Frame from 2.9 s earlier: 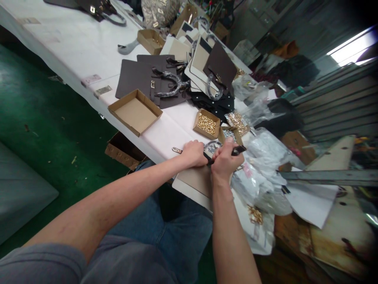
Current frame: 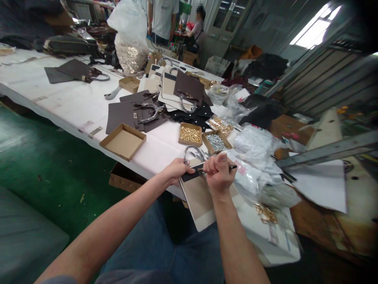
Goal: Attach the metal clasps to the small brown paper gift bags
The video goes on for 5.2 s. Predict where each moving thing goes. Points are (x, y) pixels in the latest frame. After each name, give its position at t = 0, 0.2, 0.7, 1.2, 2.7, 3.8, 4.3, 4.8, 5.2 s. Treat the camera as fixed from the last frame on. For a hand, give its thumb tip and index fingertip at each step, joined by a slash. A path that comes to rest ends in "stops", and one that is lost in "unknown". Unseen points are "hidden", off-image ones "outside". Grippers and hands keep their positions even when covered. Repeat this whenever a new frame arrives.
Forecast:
black-handled metal tool: (217, 169) (215, 169) (218, 169) (221, 172) (225, 180) (198, 157) (221, 175) (216, 170) (215, 170)
right hand: (221, 153)/(218, 170) (219, 153)/(217, 171) (221, 154)/(219, 172) (228, 157)/(223, 174) (231, 171)/(225, 185) (187, 142)/(198, 153) (238, 162)/(228, 178) (220, 154)/(220, 172) (219, 154)/(219, 171)

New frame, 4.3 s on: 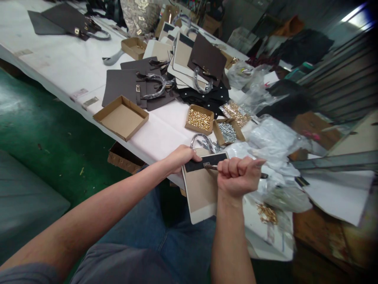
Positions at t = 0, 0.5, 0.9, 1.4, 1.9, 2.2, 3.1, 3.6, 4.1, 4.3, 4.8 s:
brown and beige bag panel with handle: (203, 187) (202, 187) (201, 186) (202, 188) (205, 189) (204, 189) (207, 188) (215, 187) (220, 194) (239, 209) (232, 225)
black-handled metal tool: (235, 171) (230, 164) (228, 163) (230, 164) (241, 167) (236, 165) (244, 189) (281, 171) (270, 184) stops
left hand: (202, 161)/(201, 158) (203, 161)/(200, 158) (202, 161)/(200, 158) (203, 162)/(202, 158) (205, 161)/(201, 159) (203, 160)/(201, 158) (213, 156)/(202, 153) (229, 154)/(212, 150) (255, 184)/(239, 174) (232, 221)/(230, 202) (192, 205)/(193, 205)
right hand: (267, 158)/(243, 175) (243, 146)/(235, 167) (241, 145)/(233, 165) (237, 142)/(231, 163) (253, 145)/(243, 167) (242, 145)/(235, 166) (245, 191)/(243, 184) (283, 174)/(282, 170) (237, 195)/(233, 173) (243, 210)/(237, 193) (255, 238)/(253, 233)

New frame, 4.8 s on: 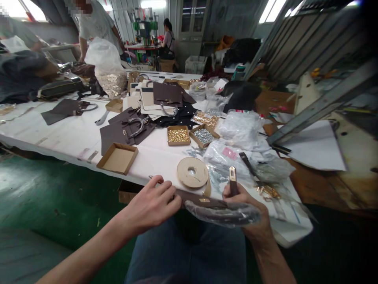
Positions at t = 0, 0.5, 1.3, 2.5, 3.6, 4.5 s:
brown and beige bag panel with handle: (207, 205) (206, 209) (193, 186) (184, 185) stops
left hand: (174, 201)/(177, 201) (171, 207)/(176, 203) (178, 168)/(172, 172) (155, 169)/(153, 164) (156, 198)/(151, 191) (160, 224)/(157, 218)
right hand: (225, 208)/(227, 206) (228, 222)/(233, 222) (206, 168)/(210, 165) (200, 166)/(206, 158) (212, 197)/(215, 190) (185, 210)/(190, 209)

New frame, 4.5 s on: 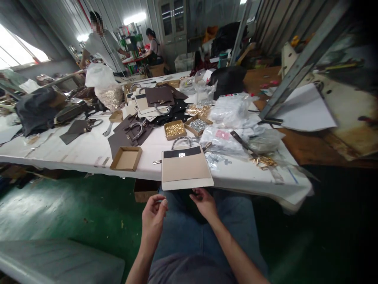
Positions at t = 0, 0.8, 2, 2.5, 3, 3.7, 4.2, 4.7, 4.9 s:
brown and beige bag panel with handle: (185, 168) (185, 168) (185, 168) (185, 168) (185, 168) (185, 168) (185, 170) (178, 153) (182, 148)
beige tape strip: (196, 192) (199, 211) (201, 201) (185, 198) (162, 196) (194, 206) (200, 189) (200, 189) hidden
left hand: (165, 199)/(164, 198) (205, 238)/(197, 213) (214, 205)/(217, 217) (204, 200)/(207, 207) (194, 206)/(176, 185) (198, 206)/(205, 207) (194, 215)/(184, 190) (181, 188)/(166, 174) (199, 183)/(183, 163)
right hand: (189, 191)/(195, 191) (204, 203)/(202, 208) (236, 194)/(240, 182) (214, 195)/(205, 197) (204, 194)/(197, 198) (207, 198)/(200, 195) (212, 170)/(214, 169) (204, 159)/(205, 162) (192, 174)/(197, 182)

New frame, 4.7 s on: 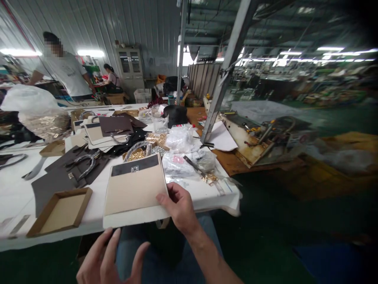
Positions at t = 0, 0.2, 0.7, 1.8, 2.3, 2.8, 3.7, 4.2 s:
brown and beige bag panel with handle: (136, 189) (139, 184) (143, 203) (141, 221) (130, 225) (125, 226) (124, 230) (129, 229)
small gold metal clasp: hidden hidden hidden hidden (126, 218) (107, 221) (101, 230) (109, 229)
left hand: (140, 236)/(117, 226) (156, 225)/(138, 205) (137, 226)/(139, 220) (112, 226)/(108, 223) (96, 231)/(107, 238) (96, 231)/(108, 238) (97, 235)/(111, 235) (103, 234)/(114, 235)
right hand: (159, 195)/(162, 196) (144, 223)/(150, 230) (138, 247)/(141, 244) (153, 204)/(161, 197) (123, 222)/(130, 213) (107, 224)/(112, 213) (103, 232)/(105, 233) (110, 229)/(110, 230)

